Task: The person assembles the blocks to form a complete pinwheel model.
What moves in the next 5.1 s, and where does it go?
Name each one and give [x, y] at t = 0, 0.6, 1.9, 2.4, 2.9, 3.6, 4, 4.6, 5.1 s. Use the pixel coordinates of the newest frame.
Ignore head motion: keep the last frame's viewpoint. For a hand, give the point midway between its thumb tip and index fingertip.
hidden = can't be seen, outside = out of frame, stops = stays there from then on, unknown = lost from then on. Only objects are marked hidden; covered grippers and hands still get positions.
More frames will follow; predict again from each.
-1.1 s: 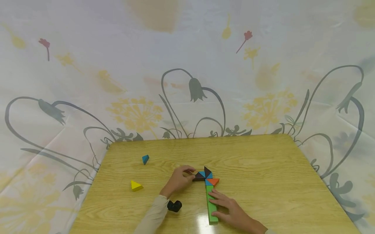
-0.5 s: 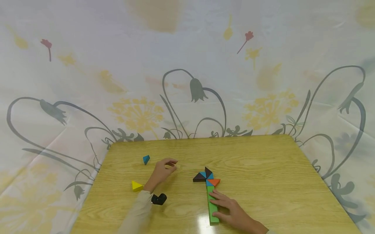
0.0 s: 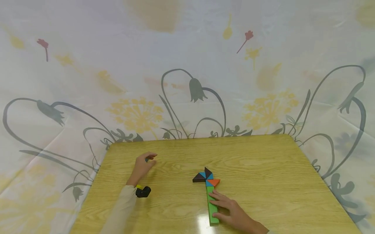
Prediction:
small blue triangular block: [147, 159] [145, 159] [160, 163] [170, 173] [180, 179] [194, 185] [199, 187] [200, 185] [203, 183]
left hand: [159, 158] [149, 158] [163, 162] [174, 171] [184, 178] [197, 184] [202, 187] [203, 184] [204, 184]

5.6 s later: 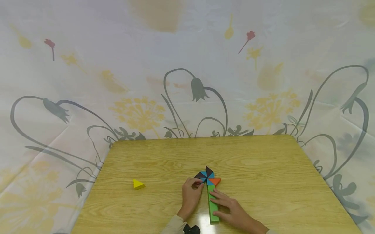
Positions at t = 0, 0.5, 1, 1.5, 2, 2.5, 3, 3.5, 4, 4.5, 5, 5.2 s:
yellow triangular block: [138, 185] [138, 185] [138, 185] [138, 185] [138, 185] [138, 185] [137, 185] [137, 184] [139, 184] [147, 182] [158, 182] [164, 183]
left hand: [205, 182] [205, 182] [205, 182] [189, 173] [162, 168] [146, 174] [144, 179] [145, 180] [144, 182] [153, 181] [164, 182] [169, 183]

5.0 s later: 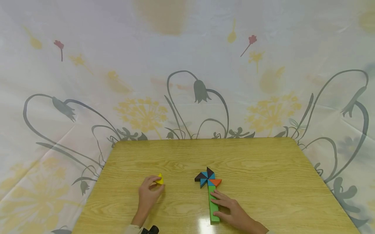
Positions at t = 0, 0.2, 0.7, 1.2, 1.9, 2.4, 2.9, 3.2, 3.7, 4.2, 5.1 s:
yellow triangular block: [160, 180] [166, 181] [179, 183] [191, 185] [202, 189] [204, 190] [204, 189] [204, 188] [205, 186] stops
left hand: [165, 181] [170, 182] [184, 184] [195, 187] [205, 190] [208, 192] [206, 190] [207, 189] [207, 187] stops

